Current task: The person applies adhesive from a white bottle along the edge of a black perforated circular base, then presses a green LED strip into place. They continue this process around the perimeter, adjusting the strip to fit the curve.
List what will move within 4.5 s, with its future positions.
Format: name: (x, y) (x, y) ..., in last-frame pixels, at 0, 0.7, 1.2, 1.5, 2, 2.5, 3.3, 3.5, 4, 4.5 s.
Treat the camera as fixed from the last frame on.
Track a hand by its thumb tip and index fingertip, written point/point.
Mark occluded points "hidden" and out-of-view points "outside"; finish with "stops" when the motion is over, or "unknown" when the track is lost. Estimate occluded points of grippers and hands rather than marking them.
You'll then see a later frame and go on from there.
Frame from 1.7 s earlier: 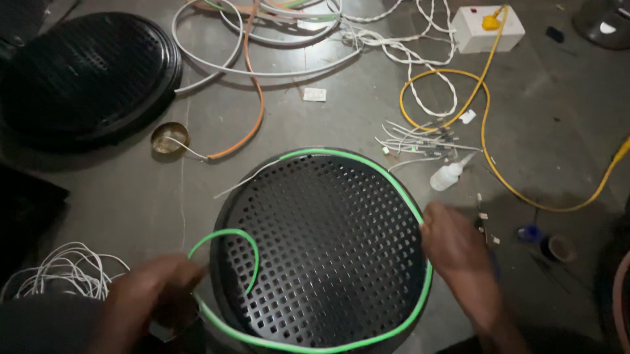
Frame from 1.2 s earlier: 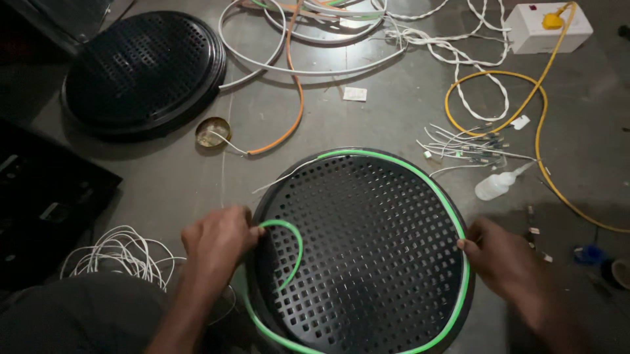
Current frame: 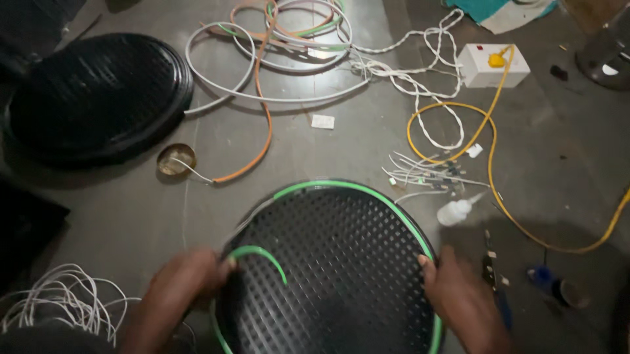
black perforated circular base: (330, 280) (337, 258) (325, 250) (315, 254) stops
green LED strip: (421, 241) (382, 202) (338, 195) (332, 198) (326, 196) (331, 195) (346, 198) (346, 197) (331, 195) (326, 193)
white adhesive bottle: (457, 210) (457, 210) (457, 210) (457, 210) (457, 210) (457, 210) (473, 202) (429, 183) (367, 197) (360, 195)
left hand: (235, 265)/(206, 295) (315, 236)/(298, 184) (286, 211)/(297, 192) (285, 220)/(299, 200) (272, 219)/(289, 197) (281, 218)/(298, 198) (282, 217)/(298, 201) (285, 214)/(301, 200) (291, 210)/(302, 198) (290, 214)/(300, 193)
right hand: (423, 258)/(443, 265) (406, 231)/(408, 213) (371, 206)/(357, 192) (374, 214)/(359, 199) (374, 214)/(354, 199) (368, 216)/(354, 194) (464, 208)/(459, 205) (424, 201)/(422, 178) (376, 211)/(371, 188) (379, 216)/(369, 189)

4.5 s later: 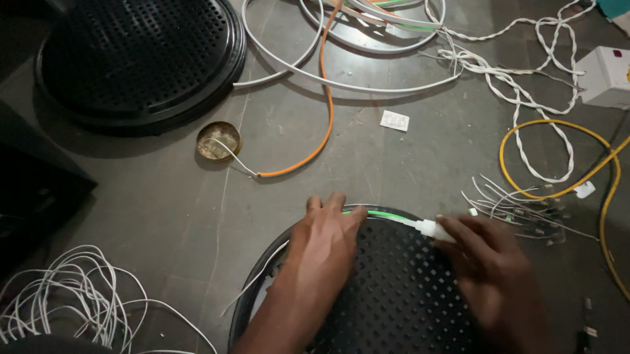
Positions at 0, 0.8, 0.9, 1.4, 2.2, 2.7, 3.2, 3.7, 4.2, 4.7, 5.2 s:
black perforated circular base: (372, 296) (372, 296) (372, 296) (372, 296) (370, 305) (391, 303) (387, 291) stops
green LED strip: (394, 216) (407, 220) (410, 221) (419, 225) (419, 226) (417, 209) (411, 206) (413, 208) (435, 218) (429, 216) (417, 208)
white adhesive bottle: (441, 232) (459, 231) (479, 232) (596, 270) (575, 266) (575, 266) (575, 266) (575, 266) (575, 266) (572, 240) (469, 227)
left hand: (345, 233)/(359, 209) (342, 230)/(358, 214) (342, 231)/(359, 213) (338, 238)/(360, 209) (362, 280)/(354, 213) (352, 261)/(330, 194) (369, 224)/(361, 204) (362, 237)/(377, 198) (374, 236)/(380, 197) (371, 239)/(379, 198) (368, 233)/(379, 196)
right hand: (453, 255)/(446, 220) (473, 253)/(466, 221) (482, 253)/(488, 222) (578, 277)/(585, 281) (447, 341)/(502, 315) (442, 288)/(493, 264) (460, 248)/(438, 212) (464, 259)/(440, 216) (536, 289)/(571, 308) (556, 247)/(556, 224) (475, 248)/(474, 213)

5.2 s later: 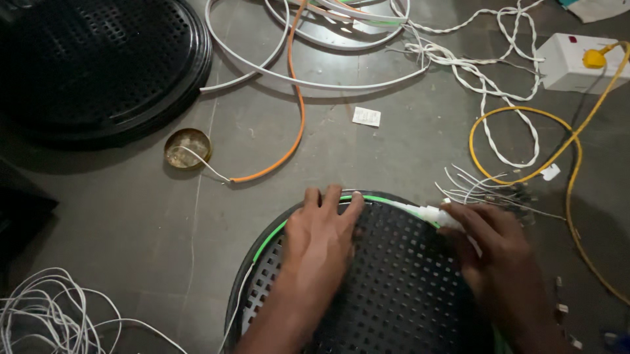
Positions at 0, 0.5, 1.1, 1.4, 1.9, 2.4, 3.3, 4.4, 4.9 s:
green LED strip: (392, 203) (388, 202) (402, 207) (406, 210) (410, 212) (403, 208) (371, 200) (388, 203) (402, 207)
white adhesive bottle: (441, 217) (428, 212) (514, 216) (551, 238) (537, 242) stops
left hand: (346, 231)/(355, 193) (355, 233)/(355, 195) (355, 234)/(355, 193) (366, 242)/(356, 197) (369, 244)/(357, 188) (360, 241)/(349, 189) (304, 210)/(311, 203) (324, 228)/(335, 205) (329, 232)/(345, 201)
right hand: (449, 237)/(446, 203) (450, 243)/(440, 201) (509, 231)/(517, 212) (538, 249)/(569, 253) (521, 261)/(562, 272) (430, 303)/(480, 279) (437, 243)/(412, 206) (452, 262)/(439, 221) (526, 251)/(525, 249)

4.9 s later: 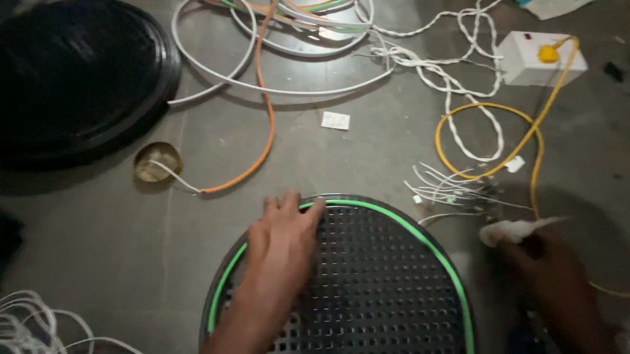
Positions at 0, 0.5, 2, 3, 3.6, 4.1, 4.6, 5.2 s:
green LED strip: (374, 207) (367, 205) (369, 207) (371, 208) (372, 207) (364, 204) (359, 203) (348, 197)
white adhesive bottle: (510, 231) (435, 202) (485, 212) (508, 242) stops
left hand: (303, 237)/(318, 205) (303, 236)/(322, 196) (303, 237)/(323, 197) (304, 234)/(323, 194) (302, 231)/(323, 195) (292, 230)/(304, 207) (295, 240)/(270, 206) (264, 252)/(226, 225)
right hand: (498, 242)/(498, 240) (439, 222)/(446, 196) (481, 223)/(491, 203) (490, 260)/(512, 262) (437, 267)/(465, 278) (439, 276)/(467, 285) (421, 299)/(459, 280) (396, 261)/(433, 239)

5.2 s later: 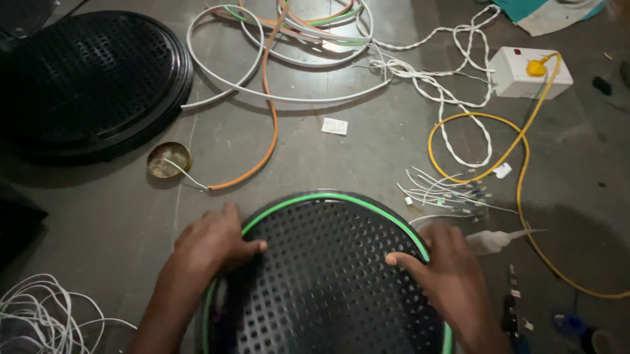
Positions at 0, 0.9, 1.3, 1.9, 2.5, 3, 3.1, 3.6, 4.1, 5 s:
green LED strip: (345, 198) (354, 202) (360, 205) (366, 207) (364, 206) (358, 204) (356, 203) (355, 202) (360, 205) (365, 207)
white adhesive bottle: (491, 241) (491, 241) (491, 241) (494, 246) (439, 221) (408, 223) (407, 223) (403, 218) (443, 222) (488, 237)
left hand: (264, 247)/(230, 221) (302, 231)/(327, 197) (312, 236)/(329, 197) (310, 235)/(334, 200) (314, 224)/(334, 199) (316, 224)/(335, 198) (316, 222)/(336, 196) (318, 221)/(336, 197) (315, 224)/(335, 200) (312, 227)/(335, 197)
right hand: (388, 259)/(424, 239) (403, 231)/(383, 210) (415, 250)/(409, 225) (478, 255)/(485, 243) (440, 242)/(446, 220) (407, 238)/(412, 210) (409, 237)/(414, 210) (426, 242)/(411, 204) (451, 240)/(453, 211) (473, 246)/(494, 239)

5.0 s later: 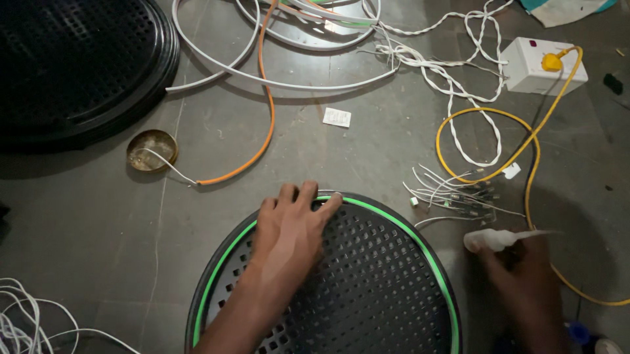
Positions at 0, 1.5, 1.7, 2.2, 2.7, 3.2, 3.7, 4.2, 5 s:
green LED strip: (368, 206) (369, 208) (369, 208) (369, 208) (367, 207) (366, 206) (366, 205) (350, 193) (343, 205)
left hand: (310, 227)/(336, 195) (310, 233)/(338, 194) (314, 240)/(339, 194) (310, 243)/(338, 195) (307, 231)/(329, 196) (308, 219)/(324, 193) (293, 215)/(297, 192) (279, 245)/(237, 193) (294, 212)/(313, 187)
right hand: (475, 248)/(496, 240) (423, 263)/(433, 248) (425, 263)/(434, 254) (426, 257)/(434, 253) (430, 262)/(441, 250) (430, 283)/(454, 290) (419, 317)/(454, 294) (397, 294)/(432, 259) (398, 239)/(382, 217)

